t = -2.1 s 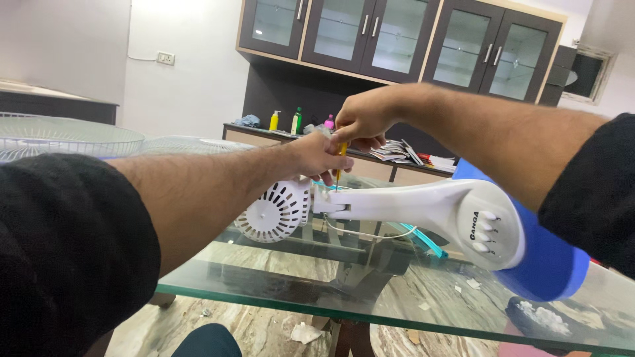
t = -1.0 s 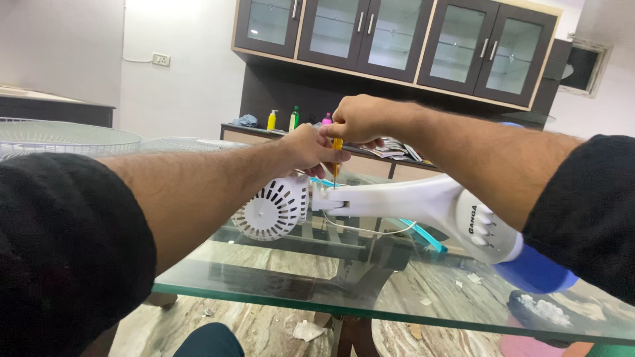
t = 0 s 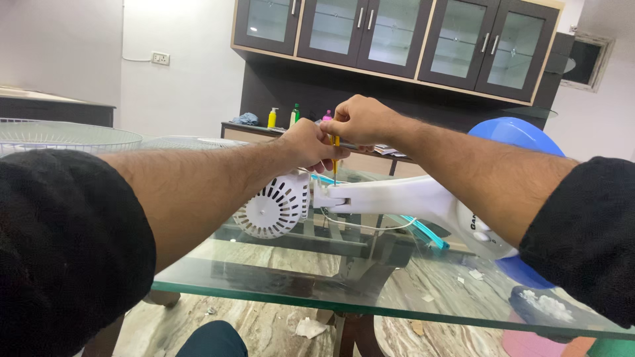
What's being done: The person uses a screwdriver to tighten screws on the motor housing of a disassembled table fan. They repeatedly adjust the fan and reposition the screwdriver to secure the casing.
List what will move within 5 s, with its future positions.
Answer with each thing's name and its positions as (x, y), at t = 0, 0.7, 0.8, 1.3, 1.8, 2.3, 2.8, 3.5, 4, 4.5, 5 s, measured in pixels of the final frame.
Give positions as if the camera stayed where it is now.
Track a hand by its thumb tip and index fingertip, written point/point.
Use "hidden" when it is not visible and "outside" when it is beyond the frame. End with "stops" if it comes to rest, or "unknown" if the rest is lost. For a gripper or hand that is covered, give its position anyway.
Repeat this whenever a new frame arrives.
yellow screwdriver: (336, 153) (335, 153) (336, 151) (336, 151) (338, 151) (335, 152) (343, 152) (377, 117) (393, 241) (392, 242) (384, 239)
white and blue table fan body: (425, 198) (425, 198) (425, 198) (425, 198) (425, 198) (425, 198) (425, 198) (417, 198) (409, 176) (416, 167) (419, 177)
left hand: (347, 157)/(331, 161) (347, 158)/(332, 164) (349, 159)/(334, 164) (347, 159)/(333, 166) (346, 161)/(336, 166) (345, 165)/(334, 167) (340, 169)/(336, 170) (326, 212)/(326, 199) (321, 203)/(328, 176) (321, 194)/(322, 170) (325, 202)/(323, 183)
right hand: (324, 126)/(342, 136) (324, 123)/(336, 136) (325, 127)/(332, 137) (335, 124)/(336, 136) (328, 127)/(342, 133) (329, 127)/(342, 140) (337, 129)/(349, 141) (393, 95)/(389, 97) (354, 200)/(348, 217) (381, 188)/(362, 202) (372, 200)/(353, 207)

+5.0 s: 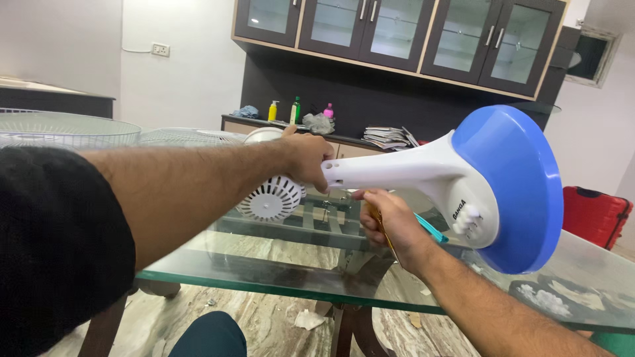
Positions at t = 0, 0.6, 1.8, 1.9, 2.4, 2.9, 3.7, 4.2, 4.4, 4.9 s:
yellow screwdriver: (383, 231) (377, 142) (344, 137) (345, 137) (342, 139) (335, 137) (331, 141) (337, 141) stops
white and blue table fan body: (419, 169) (431, 180) (417, 184) stops
left hand: (324, 194)/(323, 175) (324, 204)/(325, 179) (327, 205)/(322, 179) (327, 205)/(321, 181) (328, 204)/(322, 179) (326, 205)/(318, 180) (340, 146)/(338, 145) (342, 147)/(336, 146) (344, 147)/(332, 148) (344, 151)/(336, 152)
right hand: (371, 192)/(352, 199) (377, 95)/(378, 99) (347, 110)/(349, 112) (349, 110)/(349, 112) (344, 114)/(339, 117) (332, 113)/(329, 120) (320, 120)/(331, 125) (331, 119)/(340, 131) (338, 111)/(334, 117) (329, 114)/(348, 127)

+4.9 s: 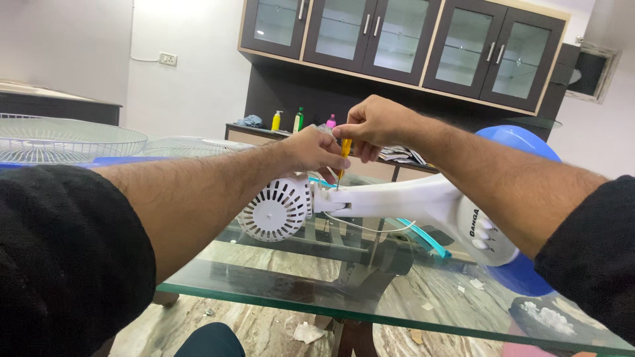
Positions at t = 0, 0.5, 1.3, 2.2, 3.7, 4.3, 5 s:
left hand: (348, 165)/(340, 166) (345, 164)/(338, 166) (351, 166)/(345, 171) (349, 166)/(340, 173) (347, 179)/(336, 185) (345, 180)/(330, 183) (351, 180)/(337, 179)
right hand: (334, 129)/(352, 142) (344, 133)/(342, 139) (332, 135)/(356, 140) (329, 133)/(352, 136) (342, 190)/(347, 174) (345, 214)/(362, 184) (343, 212)/(360, 180)

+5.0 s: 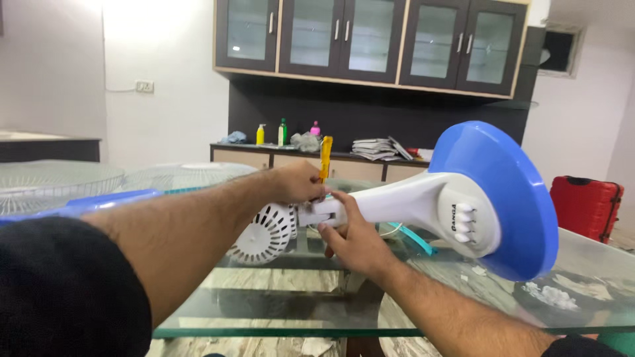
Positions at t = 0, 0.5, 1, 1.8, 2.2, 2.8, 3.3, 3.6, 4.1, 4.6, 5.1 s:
white and blue table fan body: (409, 200) (406, 200) (407, 200) (408, 202) (408, 203) (406, 206) (402, 207) (400, 209) (402, 206) (398, 208) (404, 206)
left hand: (328, 192)/(316, 192) (327, 193)/(315, 198) (326, 195)/(311, 197) (325, 198)/(310, 200) (326, 198)/(309, 199) (325, 200)/(313, 196) (319, 231)/(309, 214) stops
right hand: (322, 226)/(336, 191) (320, 228)/(335, 195) (321, 227)/(335, 195) (329, 220)/(343, 196) (329, 219)/(342, 195) (324, 140)/(328, 135) (305, 154)/(318, 158) (301, 155)/(317, 155) (309, 154)/(309, 155) (308, 154)/(326, 162) (306, 152)/(314, 157)

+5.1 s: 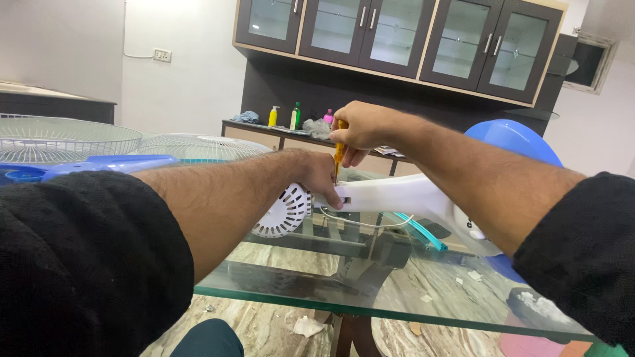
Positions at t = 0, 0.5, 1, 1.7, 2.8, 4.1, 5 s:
yellow screwdriver: (339, 152) (335, 150) (335, 151) (338, 153) hidden (391, 220) (388, 224)
white and blue table fan body: (423, 197) (420, 196) (418, 198) (420, 198) (426, 194) (422, 172) (429, 173)
left hand: (336, 210)/(325, 194) (339, 209)/(325, 191) (337, 209)/(327, 190) (321, 153)/(319, 155) (304, 171)/(280, 168) (297, 151)/(250, 127) (291, 145)/(258, 131)
right hand: (332, 132)/(337, 138) (324, 132)/(336, 139) (324, 137)/(338, 141) (332, 135)/(330, 133) (337, 201)/(337, 208) (396, 173)/(380, 175) (399, 167)/(380, 175)

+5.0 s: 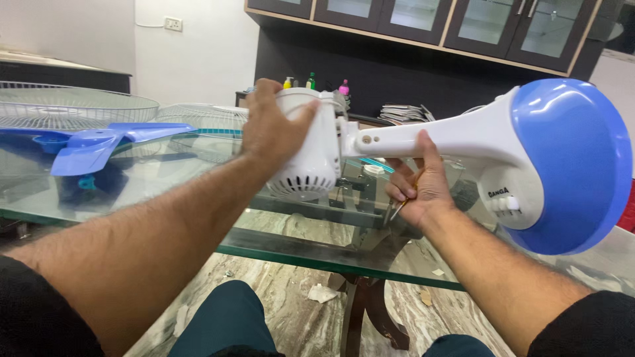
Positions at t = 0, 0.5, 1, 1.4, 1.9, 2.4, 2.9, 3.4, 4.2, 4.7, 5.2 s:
yellow screwdriver: (409, 192) (409, 189) (401, 192) (392, 193) (389, 197) (396, 194) (397, 194) (397, 198) (398, 205) (391, 203) (390, 203)
white and blue table fan body: (458, 136) (464, 136) (459, 134) (470, 134) (477, 131) (475, 131) (474, 132) (479, 134) (474, 138) (472, 145) (458, 158)
left hand: (310, 108)/(276, 94) (331, 129)/(284, 94) (314, 121)/(263, 96) (324, 138)/(270, 98) (341, 128)/(285, 98) (324, 116)/(285, 91) (332, 141)/(285, 93) (331, 139)/(287, 100) (322, 99)/(284, 105) (329, 106)/(304, 136) (350, 141)/(316, 126)
right hand: (423, 132)/(402, 142) (437, 128)/(404, 140) (415, 131)/(389, 140) (387, 141)/(370, 154) (394, 134)/(377, 153) (393, 136)/(374, 157) (398, 136)/(387, 146) (391, 134)/(377, 152) (385, 138)/(373, 153) (388, 135)/(372, 158) (378, 145)/(363, 167)

